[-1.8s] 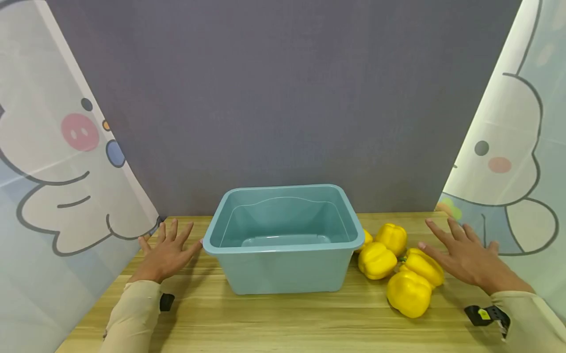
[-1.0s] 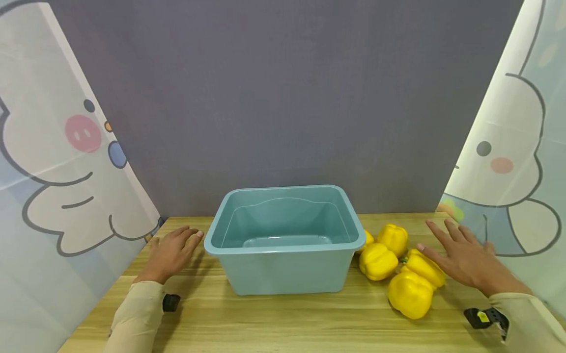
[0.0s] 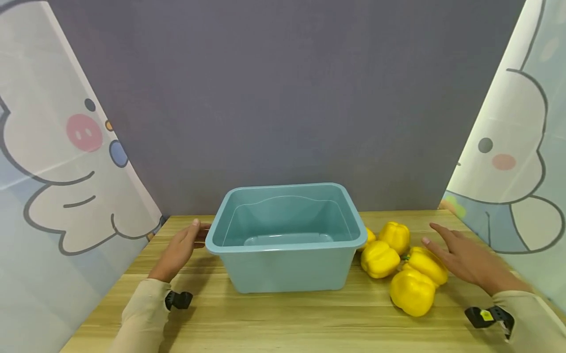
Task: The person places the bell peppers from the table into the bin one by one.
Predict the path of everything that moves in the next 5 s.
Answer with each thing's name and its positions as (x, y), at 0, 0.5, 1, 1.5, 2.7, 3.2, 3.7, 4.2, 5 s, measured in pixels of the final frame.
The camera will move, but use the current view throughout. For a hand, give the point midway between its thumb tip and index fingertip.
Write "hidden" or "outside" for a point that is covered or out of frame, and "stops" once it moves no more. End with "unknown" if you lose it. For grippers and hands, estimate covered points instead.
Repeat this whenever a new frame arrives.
left hand: (200, 226) (203, 223) (202, 214) (203, 213) (217, 219) (218, 221) stops
right hand: (435, 237) (434, 242) (431, 247) (430, 248) (420, 258) stops

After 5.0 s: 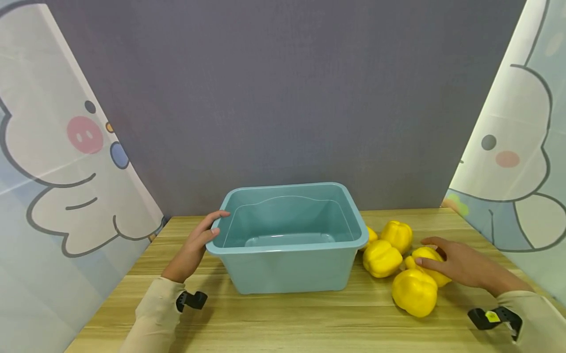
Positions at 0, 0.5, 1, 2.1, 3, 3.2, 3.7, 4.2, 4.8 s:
yellow bell pepper: (429, 265) (429, 263) (426, 255) (421, 242) (415, 233) (415, 232) (414, 225) (408, 225) (397, 219)
right hand: (426, 256) (425, 255) (427, 246) (430, 232) (431, 229) (430, 228) (433, 225) (428, 226) (416, 221)

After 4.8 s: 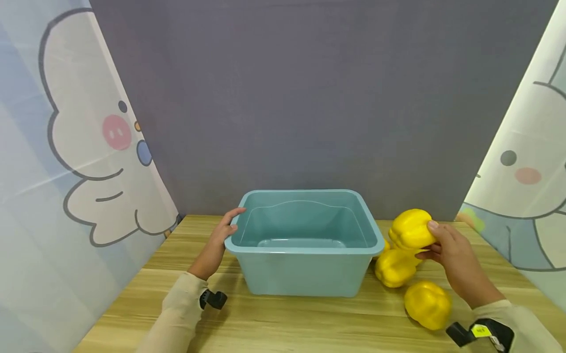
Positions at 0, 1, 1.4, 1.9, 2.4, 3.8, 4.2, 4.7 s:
yellow bell pepper: (412, 228) (398, 213) (391, 208) (383, 197) (373, 195) (355, 175) (342, 171) (334, 171)
right hand: (431, 231) (415, 213) (405, 206) (396, 192) (385, 190) (363, 169) (349, 164) (341, 163)

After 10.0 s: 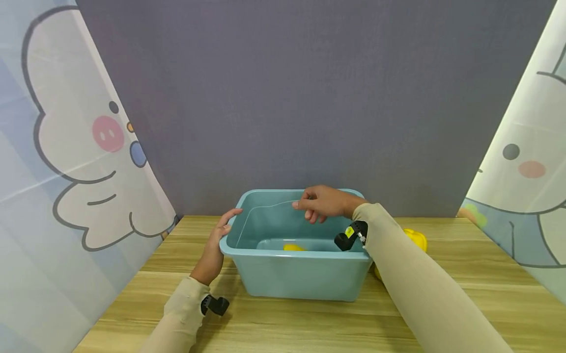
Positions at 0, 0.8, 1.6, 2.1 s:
right hand: (297, 211) (305, 192) (321, 188) (339, 194)

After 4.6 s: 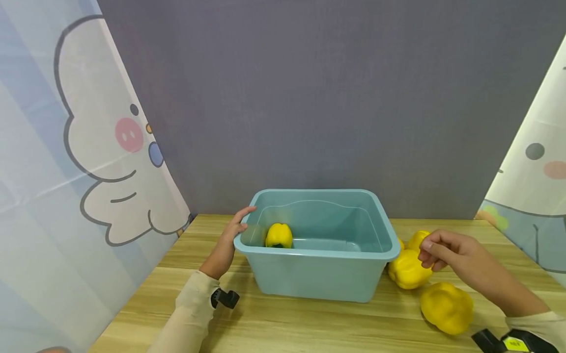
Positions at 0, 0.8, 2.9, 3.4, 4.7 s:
yellow bell pepper: (447, 308) (447, 308) (451, 296) (453, 288) (463, 284)
right hand: (430, 252) (451, 256) (454, 279) (460, 271) (471, 280)

